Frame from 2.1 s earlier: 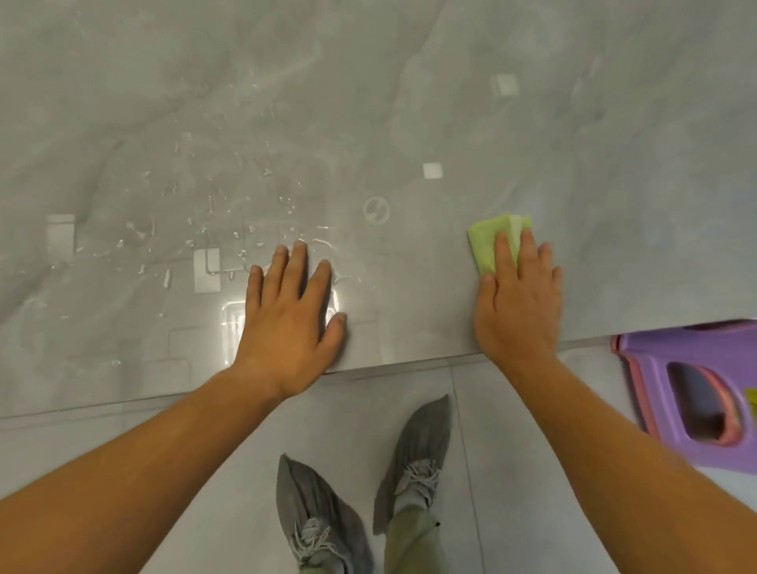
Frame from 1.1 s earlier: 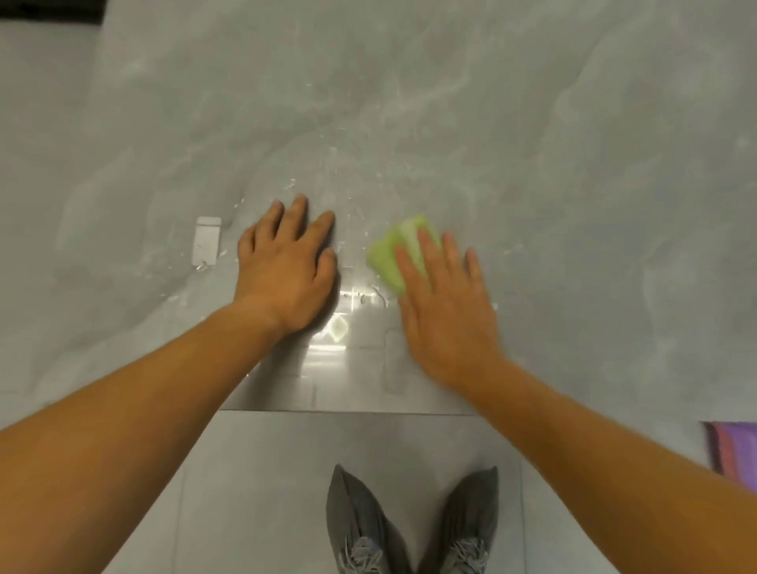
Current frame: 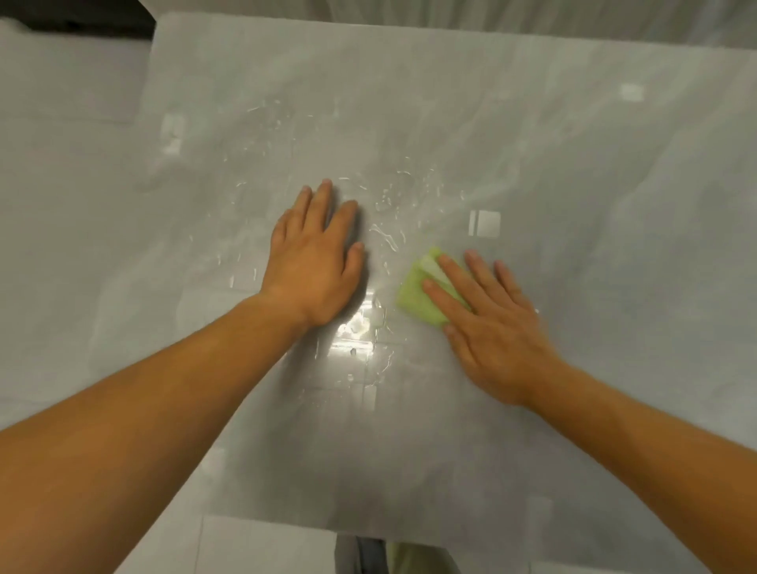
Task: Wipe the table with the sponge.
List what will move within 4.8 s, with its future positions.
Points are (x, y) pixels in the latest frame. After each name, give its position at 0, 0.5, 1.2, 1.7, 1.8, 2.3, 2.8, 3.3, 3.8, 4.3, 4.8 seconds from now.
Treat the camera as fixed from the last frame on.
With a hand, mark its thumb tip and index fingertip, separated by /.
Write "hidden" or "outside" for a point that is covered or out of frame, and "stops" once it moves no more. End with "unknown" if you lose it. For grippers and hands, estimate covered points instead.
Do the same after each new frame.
folded light green sponge cloth: (435, 291) (440, 204) (442, 56) (454, 52) (486, 54) (371, 132) (375, 200) (369, 250) (370, 289) (345, 332) (291, 333)
left hand: (357, 242)/(349, 201) (361, 166)/(351, 128) (350, 148)/(352, 122) (348, 151)/(350, 122) (350, 148)/(351, 122) (334, 157)/(318, 117) (322, 191)/(315, 155) (290, 251)/(295, 218) (286, 283)/(279, 238) (270, 288)/(273, 239) (230, 335)/(227, 282)
right hand: (452, 317)/(433, 275) (459, 230)/(439, 192) (437, 88)/(441, 48) (456, 82)/(455, 44) (482, 82)/(492, 42) (378, 168)/(368, 126) (382, 229)/(370, 189) (378, 281)/(366, 239) (385, 318)/(371, 277) (358, 364)/(343, 319) (303, 370)/(286, 322)

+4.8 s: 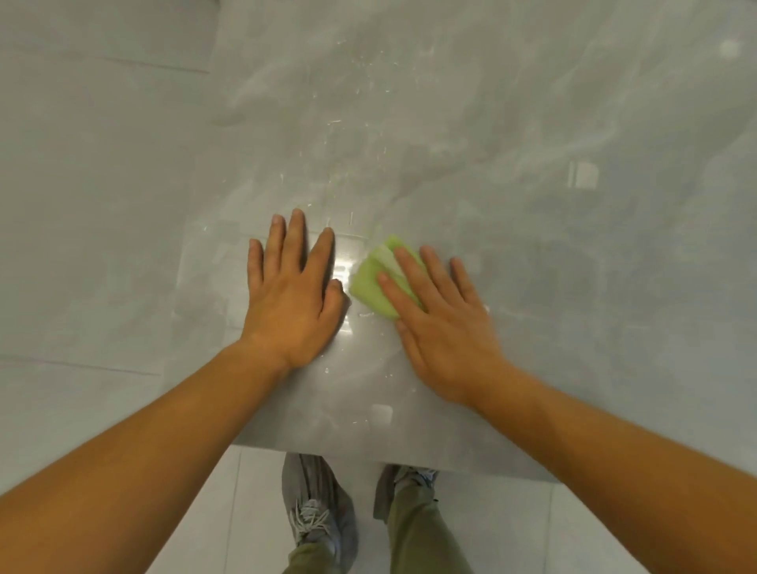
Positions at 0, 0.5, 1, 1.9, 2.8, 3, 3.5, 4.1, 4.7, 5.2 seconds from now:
folded light green sponge cloth: (390, 281) (400, 298) (399, 349) (324, 286) (401, 172) (380, 116) outside (274, 38) (294, 59) (342, 102)
left hand: (335, 279)/(325, 226) (327, 285)/(327, 236) (302, 349)/(302, 302) (229, 366)/(234, 316) (224, 242)/(218, 196) (250, 178)/(240, 131) (273, 95)/(265, 63) (259, 124)/(237, 85) (258, 156)/(229, 109) (248, 218)/(238, 177)
right hand: (402, 317)/(386, 269) (410, 333)/(402, 283) (385, 385)/(399, 335) (321, 322)/(323, 274) (396, 204)/(407, 162) (375, 152)/(385, 109) (389, 21)/outside (300, 66)/(273, 36) (321, 79)/(291, 52) (356, 130)/(344, 92)

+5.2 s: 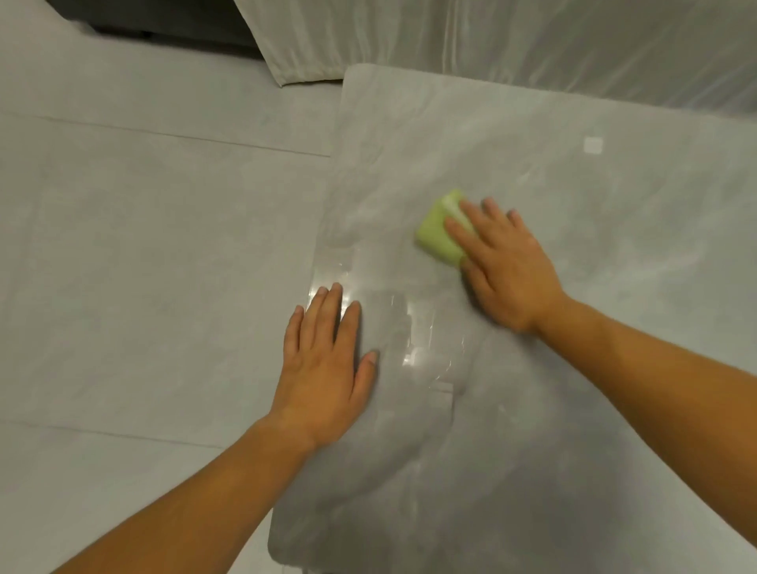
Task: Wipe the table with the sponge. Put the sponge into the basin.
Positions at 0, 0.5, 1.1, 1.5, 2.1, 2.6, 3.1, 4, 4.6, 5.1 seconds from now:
folded light green sponge cloth: (451, 230) (371, 365) (345, 403) (333, 460) (407, 399) (460, 481) (539, 528) outside outside outside
left hand: (371, 348)/(353, 300) (346, 417)/(315, 358) (326, 441)/(281, 379) (315, 489)/(283, 417) (302, 482)/(282, 431) (351, 540)/(322, 477) (538, 506)/(516, 463) outside outside outside
right hand: (466, 257)/(450, 218) (389, 389)/(366, 351) (368, 435)/(335, 401) (342, 499)/(323, 451) (403, 440)/(408, 391) (463, 527)/(461, 473) (540, 552)/(569, 525) outside outside outside

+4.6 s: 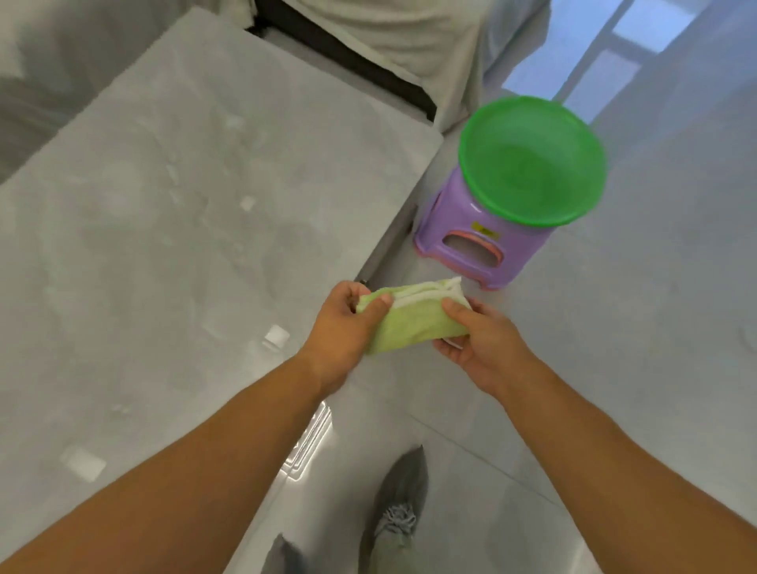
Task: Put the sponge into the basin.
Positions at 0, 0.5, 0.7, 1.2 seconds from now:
folded light green sponge cloth: (413, 315) (516, 201) (508, 200) (504, 204)
left hand: (392, 296)/(371, 305) (500, 201)/(497, 210) (494, 195)/(491, 204) (501, 204)/(509, 182)
right hand: (440, 304)/(440, 294) (533, 184)/(542, 179) (522, 184)/(533, 179) (516, 195)/(526, 183)

